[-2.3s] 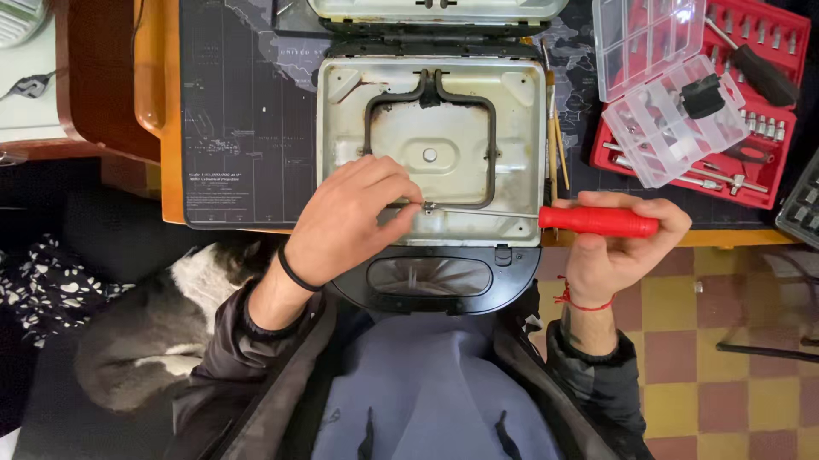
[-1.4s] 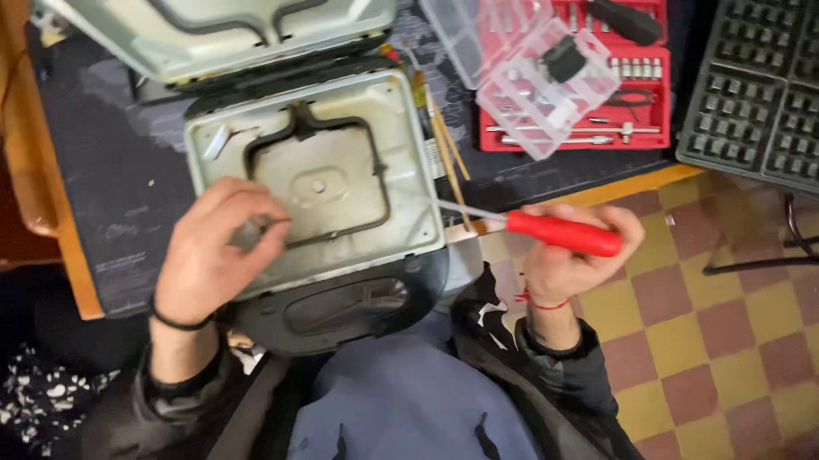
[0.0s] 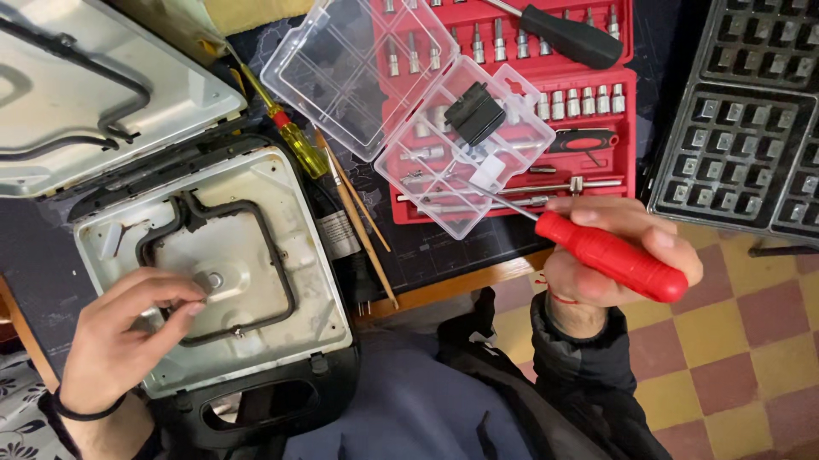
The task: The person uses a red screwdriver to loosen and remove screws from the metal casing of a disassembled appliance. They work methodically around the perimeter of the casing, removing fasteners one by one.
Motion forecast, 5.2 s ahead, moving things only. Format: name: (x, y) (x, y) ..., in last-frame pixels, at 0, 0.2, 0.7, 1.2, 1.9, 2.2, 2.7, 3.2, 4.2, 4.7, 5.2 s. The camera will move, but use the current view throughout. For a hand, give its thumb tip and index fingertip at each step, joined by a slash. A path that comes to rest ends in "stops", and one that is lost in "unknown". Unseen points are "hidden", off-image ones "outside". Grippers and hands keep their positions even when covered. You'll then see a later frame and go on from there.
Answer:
red-handled screwdriver: (589, 247) (593, 239) (609, 214) (613, 218) (630, 211) (623, 220) (418, 332) (308, 354) (98, 152) (188, 165) (188, 160)
small silver screw: hidden hidden (458, 167) (454, 170) (449, 170) (437, 185) (272, 290) (174, 320) hidden hidden hidden
left hand: (197, 306)/(200, 301) (199, 310)/(202, 305) (239, 307)/(246, 300) (427, 206)/(408, 212) (458, 180)/(458, 166) (440, 191)/(432, 180) (256, 277)/(268, 282) (179, 309)/(175, 310) (99, 182)/(113, 175) (84, 180)/(104, 190) (54, 190)/(64, 190)
right hand: (592, 292)/(655, 238) (604, 288)/(659, 228) (626, 253)/(683, 193) (628, 255)/(679, 198) (662, 244)/(693, 192) (658, 251)/(682, 197) (436, 360)/(462, 313) (319, 390)/(315, 340) (86, 175)/(82, 95) (180, 189)/(192, 116) (158, 185)/(207, 110)

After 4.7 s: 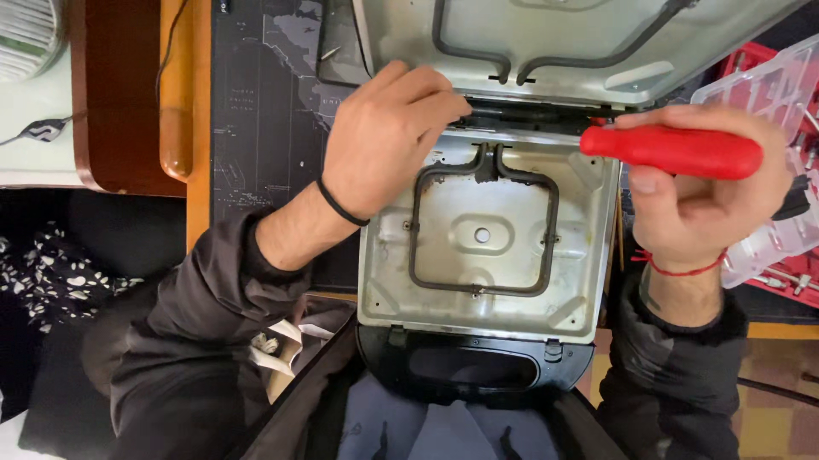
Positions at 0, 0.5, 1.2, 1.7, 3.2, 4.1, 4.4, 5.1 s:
red-handled screwdriver: (644, 146) (678, 147) (748, 155) (723, 143) (689, 149) stops
left hand: (439, 97)/(454, 115) (422, 96)/(433, 100) (439, 99)/(446, 112) (435, 94)/(445, 100) (444, 104)/(459, 114) (453, 104)/(442, 121) (441, 97)/(440, 117) (441, 98)/(439, 120)
right hand: (638, 164)/(678, 110) (676, 159)/(711, 115) (775, 158)/(784, 108) (741, 150)/(757, 103) (685, 157)/(713, 113) (683, 162)/(710, 116) stops

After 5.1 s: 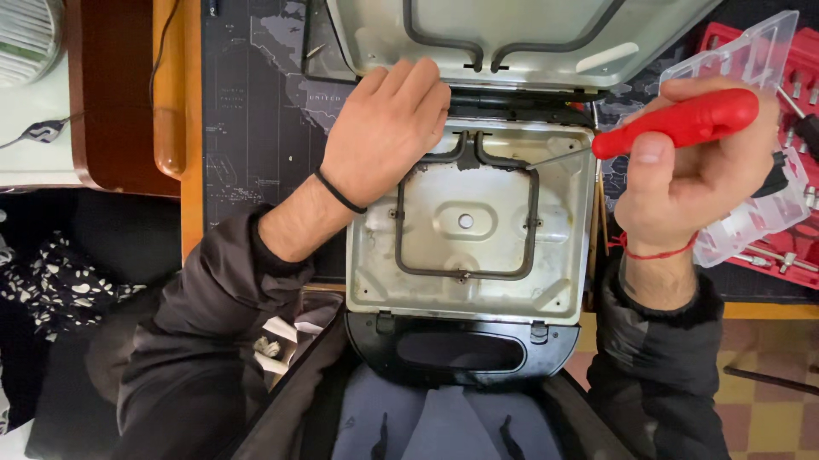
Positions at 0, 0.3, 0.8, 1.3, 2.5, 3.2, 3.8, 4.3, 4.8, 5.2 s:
red-handled screwdriver: (655, 130) (659, 128) (660, 126) (656, 123) (642, 126) (638, 128) (640, 127) (612, 133) (542, 189) (553, 191)
left hand: (422, 90)/(422, 111) (429, 92)/(425, 111) (424, 91)/(425, 106) (382, 89)/(391, 90) (355, 92)/(384, 118) (365, 95)/(394, 113) (382, 87)/(393, 108) (434, 119)/(447, 119) (467, 168)/(463, 172) (475, 179)/(480, 162)
right hand: (648, 138)/(675, 92) (652, 138)/(676, 93) (655, 137)/(677, 90) (657, 129)/(681, 86) (641, 137)/(669, 92) (637, 140)/(668, 91) (639, 138)/(669, 92) (619, 148)/(646, 100) (544, 199)/(549, 166) (560, 198)/(559, 167)

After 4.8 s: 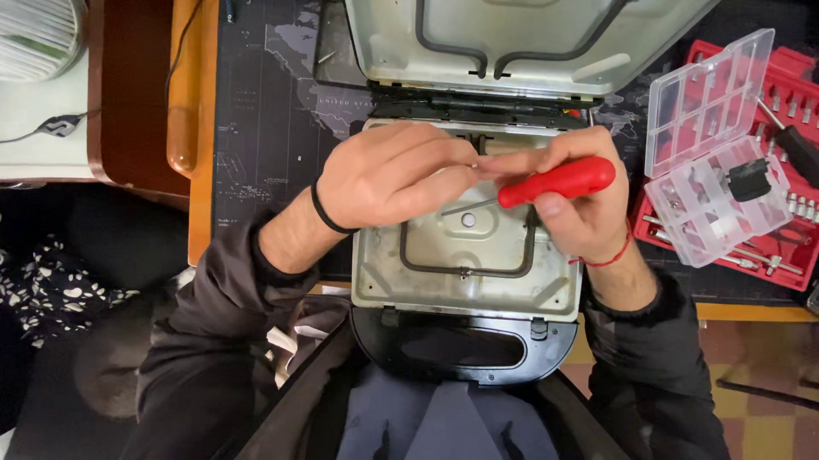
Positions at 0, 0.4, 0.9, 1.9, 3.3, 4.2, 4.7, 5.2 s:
red-handled screwdriver: (541, 187) (551, 189) (601, 171) (584, 272) (521, 209) outside outside (770, 306)
small silver screw: (475, 165) (483, 168) (492, 168) hidden hidden hidden hidden hidden
left hand: (472, 165)/(468, 168) (478, 178)/(482, 162) (491, 171)/(490, 162) (570, 243)/(569, 246) (501, 220)/(535, 195) (493, 232)/(509, 200) (436, 202)/(439, 182) (435, 205)/(439, 192)
right hand: (543, 195)/(547, 166) (558, 194)/(556, 167) (614, 197)/(622, 151) (605, 267)/(591, 259) (736, 217)/(739, 217) outside outside (752, 329)/(776, 288)

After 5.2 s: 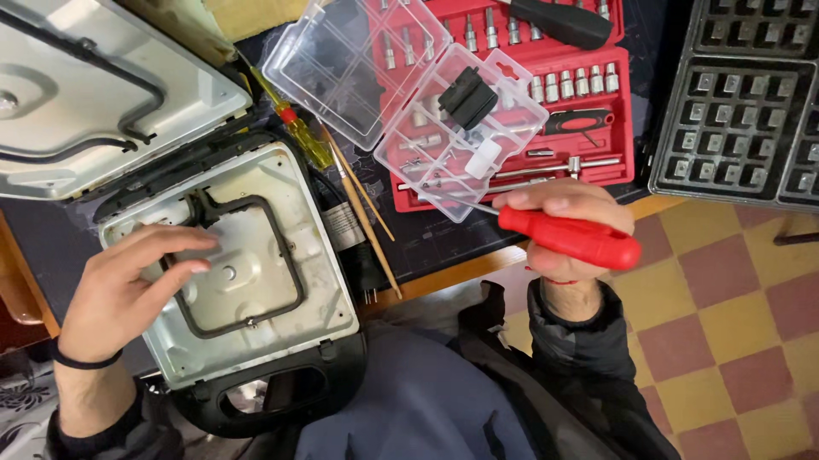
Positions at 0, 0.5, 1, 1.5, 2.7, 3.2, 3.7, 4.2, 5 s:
red-handled screwdriver: (550, 231) (586, 220) (616, 168) (574, 178) (367, 275) (306, 345) (357, 299) (364, 314) (414, 260)
small metal screw: hidden (442, 180) (446, 176) (390, 193) (280, 306) (223, 339) (274, 287) (278, 312) (304, 228)
left hand: (200, 269)/(211, 249) (206, 270)/(216, 250) (203, 282)/(211, 260) (187, 273)/(209, 255) (151, 301)/(155, 306) (116, 306)/(104, 303) (134, 309)/(137, 304) (131, 315)/(140, 303) (149, 303)/(137, 302)
right hand: (539, 266)/(550, 206) (587, 256)/(601, 193) (639, 178)/(635, 138) (598, 205)/(599, 145) (372, 278)/(369, 242) (315, 369)/(299, 337) (350, 328)/(368, 267) (363, 344)/(370, 290) (411, 290)/(438, 236)

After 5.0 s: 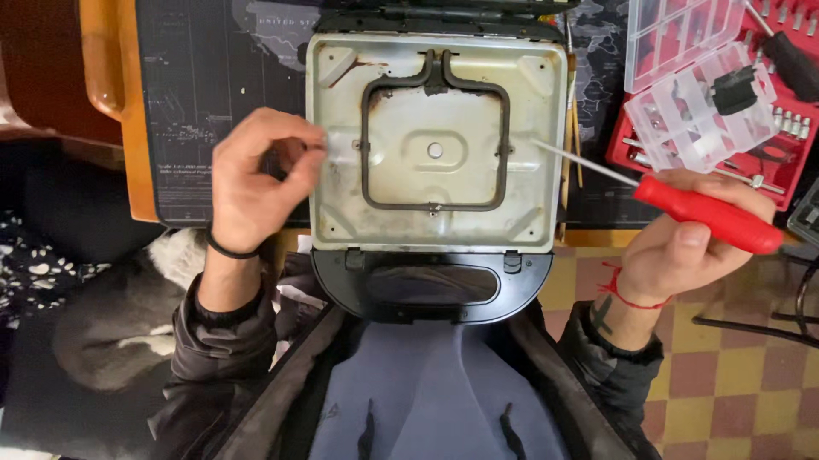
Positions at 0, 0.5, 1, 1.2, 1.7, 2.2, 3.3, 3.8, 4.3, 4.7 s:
red-handled screwdriver: (685, 204) (659, 212) (685, 207) (682, 206) (670, 210) (654, 199) (649, 139) (592, 111) (622, 105) (617, 117)
small metal screw: (535, 142) (516, 150) (555, 133) (551, 135) (541, 147) (521, 147) (520, 150) (526, 150) (549, 146) (545, 146)
left hand: (318, 149)/(319, 140) (449, 182)/(433, 188) (517, 140)/(504, 150) (512, 135)/(493, 148) (511, 137)/(499, 149) (509, 138)/(494, 151) (513, 141)/(499, 152) (490, 147)/(504, 135) (338, 102)/(343, 88) (334, 110)/(335, 84)
right hand: (694, 226)/(711, 192) (666, 233)/(677, 193) (690, 221)/(700, 194) (687, 220)/(696, 195) (673, 224)/(682, 198) (656, 210)/(667, 184) (632, 149)/(635, 122) (556, 136)/(619, 69) (584, 122)/(659, 79) (559, 157)/(639, 103)

